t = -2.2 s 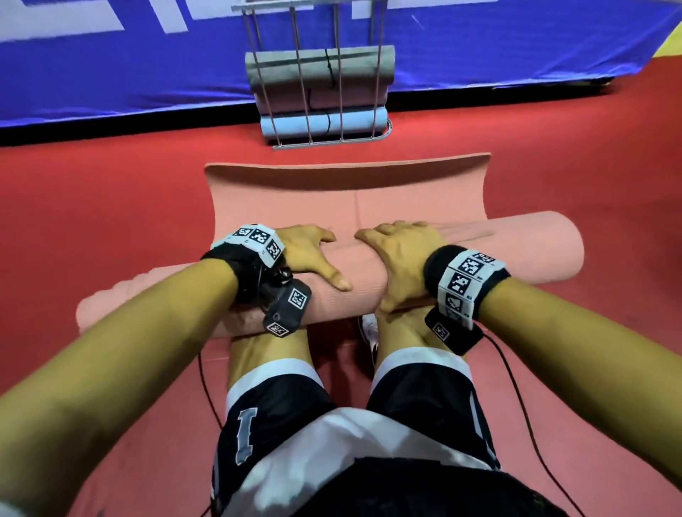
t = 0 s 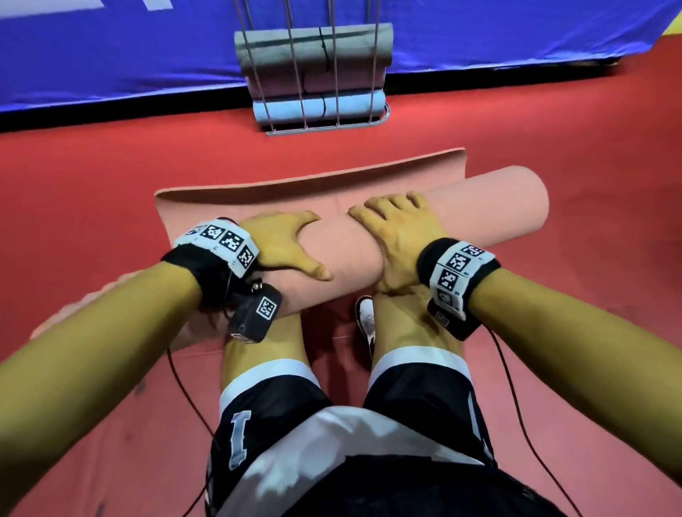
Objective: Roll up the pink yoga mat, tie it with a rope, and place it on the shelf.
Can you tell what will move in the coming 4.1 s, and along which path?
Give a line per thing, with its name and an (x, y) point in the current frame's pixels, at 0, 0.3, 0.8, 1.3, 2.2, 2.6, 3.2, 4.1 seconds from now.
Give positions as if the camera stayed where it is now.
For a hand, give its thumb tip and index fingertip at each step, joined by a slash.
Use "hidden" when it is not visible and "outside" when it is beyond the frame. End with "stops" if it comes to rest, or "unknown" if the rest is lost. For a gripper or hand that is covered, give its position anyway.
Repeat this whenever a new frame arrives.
pink yoga mat: (330, 256) (326, 248) (333, 255) (341, 263) (336, 248) (340, 253) (345, 153) (329, 115)
left hand: (332, 276)/(323, 215) (334, 300)/(325, 208) unknown

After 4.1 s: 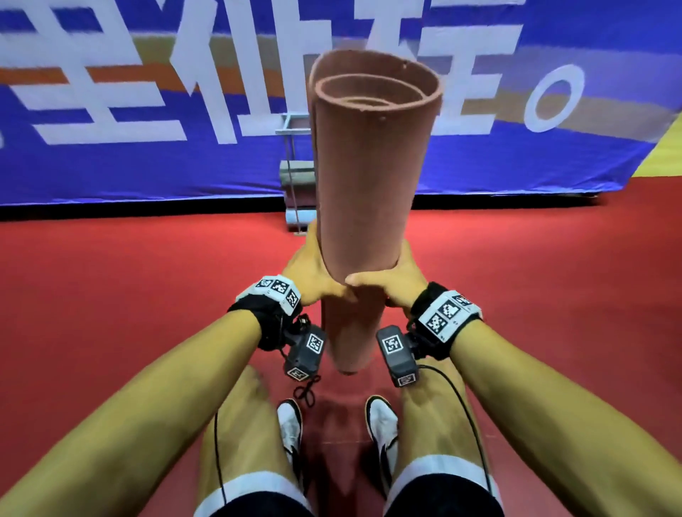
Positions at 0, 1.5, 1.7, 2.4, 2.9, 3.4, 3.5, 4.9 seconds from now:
pink yoga mat: (360, 240) (367, 315) (369, 319) (366, 335) (365, 342) (364, 342) (364, 349) (357, 311)
left hand: (357, 298)/(330, 222) (342, 229)/(351, 239) (346, 239)/(352, 253) (344, 272)/(353, 266) (342, 278)/(347, 275) (358, 289)/(348, 279) (355, 298)/(350, 291) (354, 270)/(318, 248)
right hand: (346, 283)/(365, 244) (382, 256)/(394, 232) (382, 259)/(391, 246) (366, 282)/(382, 260) (363, 292)/(378, 258) (375, 292)/(383, 280) (372, 303)/(386, 285) (338, 318)/(386, 259)

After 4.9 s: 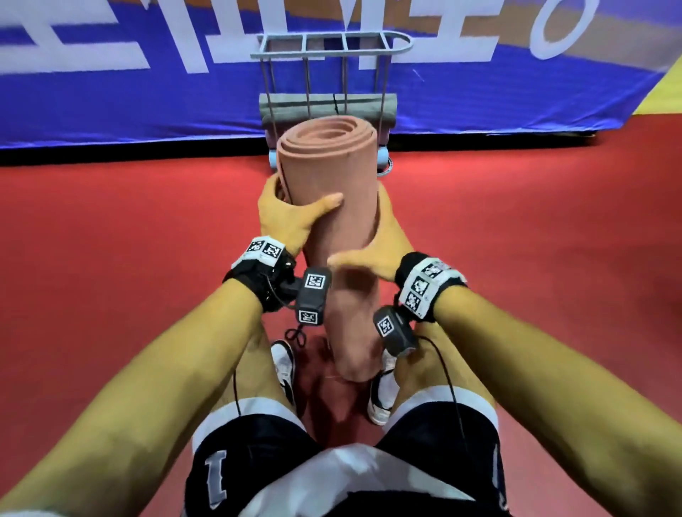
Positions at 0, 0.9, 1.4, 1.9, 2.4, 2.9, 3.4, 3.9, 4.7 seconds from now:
pink yoga mat: (343, 245) (342, 261) (359, 294) (357, 317) (345, 318) (344, 323) (333, 284) (338, 273) (350, 295)
black rope loop: (296, 336) (296, 336) (296, 336) (296, 336) (298, 335) (296, 338) (289, 270) (297, 257) (336, 241)
left hand: (339, 200)/(301, 179) (337, 255)/(311, 238) (339, 272)/(338, 270) (315, 313)/(316, 309) (303, 328)/(302, 325) (301, 325)/(302, 329) (298, 262)/(304, 263) (303, 263)/(316, 262) (336, 257)/(333, 260)
right hand: (323, 251)/(374, 190) (339, 234)/(380, 217) (340, 264)/(379, 270) (338, 300)/(369, 300) (326, 305)/(354, 304) (324, 311)/(354, 308) (320, 283)/(351, 254) (329, 283)/(367, 237) (350, 291)/(363, 241)

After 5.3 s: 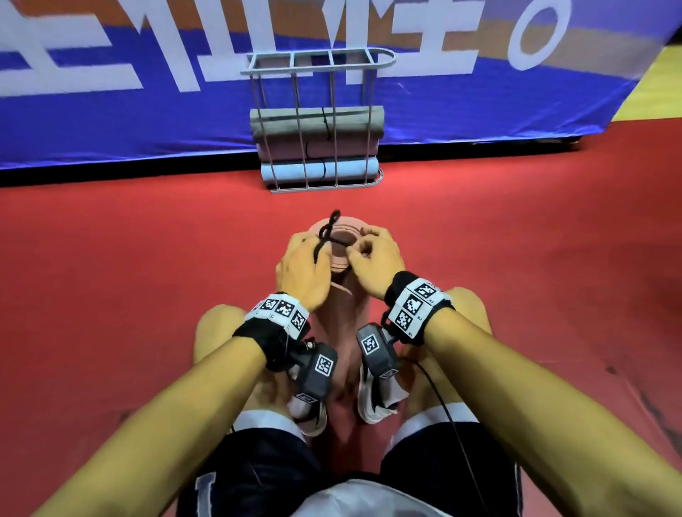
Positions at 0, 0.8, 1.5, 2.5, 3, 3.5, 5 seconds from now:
black rope loop: (328, 236) (323, 266) (325, 256) (342, 246) (334, 237) (332, 225) (339, 310)
left hand: (324, 244)/(322, 248) (304, 242)/(300, 259) (287, 275)/(285, 279) (299, 261)/(303, 260) (295, 246)/(307, 248) (299, 248)/(301, 250) (302, 270)/(307, 274)
right hand: (350, 253)/(354, 262) (351, 255)/(358, 241) (365, 242)/(370, 247) (379, 229)/(375, 252) (370, 225)/(366, 253) (366, 248)/(369, 248) (363, 252)/(368, 259)

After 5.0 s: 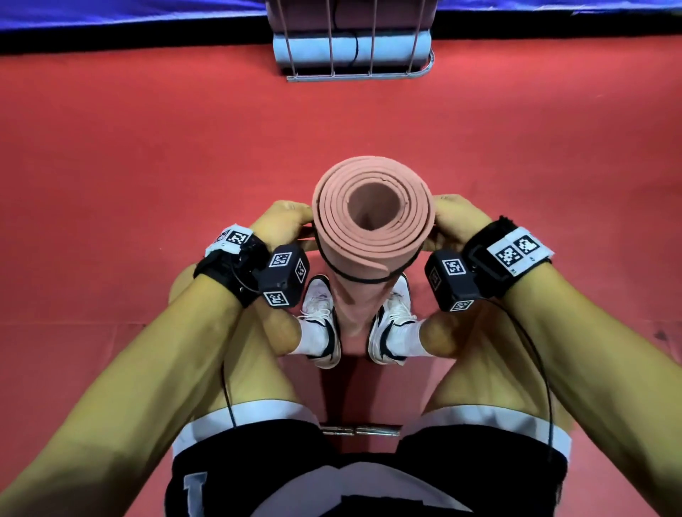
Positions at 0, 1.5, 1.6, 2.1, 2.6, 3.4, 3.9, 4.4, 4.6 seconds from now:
pink yoga mat: (368, 267) (368, 267) (368, 267) (368, 267) (346, 203) (298, 157) (350, 186) (387, 211) (398, 211)
black rope loop: (364, 280) (353, 224) (352, 234) (353, 239) (352, 249) (287, 148) (303, 127) (370, 119) (372, 164)
left hand: (319, 221)/(324, 228) (313, 233)/(321, 233) (316, 244)/(320, 241) (320, 225)/(330, 213) (363, 207)/(324, 186) (219, 117)/(242, 150) (303, 135)/(280, 134) (390, 141)/(369, 130) (358, 242)/(323, 97)
right hand: (405, 203)/(411, 216) (383, 226)/(383, 226) (380, 231)/(380, 233) unknown

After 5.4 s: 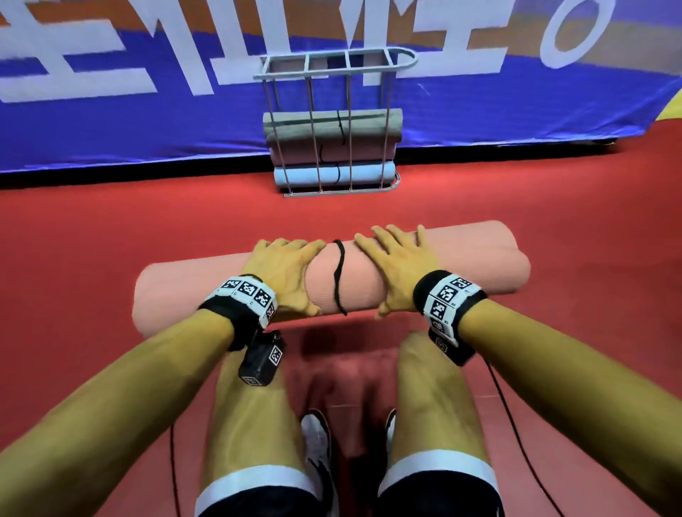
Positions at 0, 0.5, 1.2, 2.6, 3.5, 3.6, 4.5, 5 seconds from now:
pink yoga mat: (339, 277) (310, 191) outside (499, 3) (458, 90) (451, 91) (419, 89) (395, 93)
black rope loop: (339, 276) (313, 180) outside outside (468, 82) (461, 84) (416, 80) (391, 91)
left hand: (317, 314)/(322, 243) (290, 208)/(291, 157) outside outside (458, 96)/(457, 70) (451, 98)/(451, 72) (422, 107)/(415, 89) (421, 96)/(411, 112)
right hand: (377, 316)/(359, 234) (345, 207)/(331, 151) outside outside (478, 95)/(476, 73) (471, 96)/(469, 76) (428, 95)/(427, 79) (415, 90)/(412, 80)

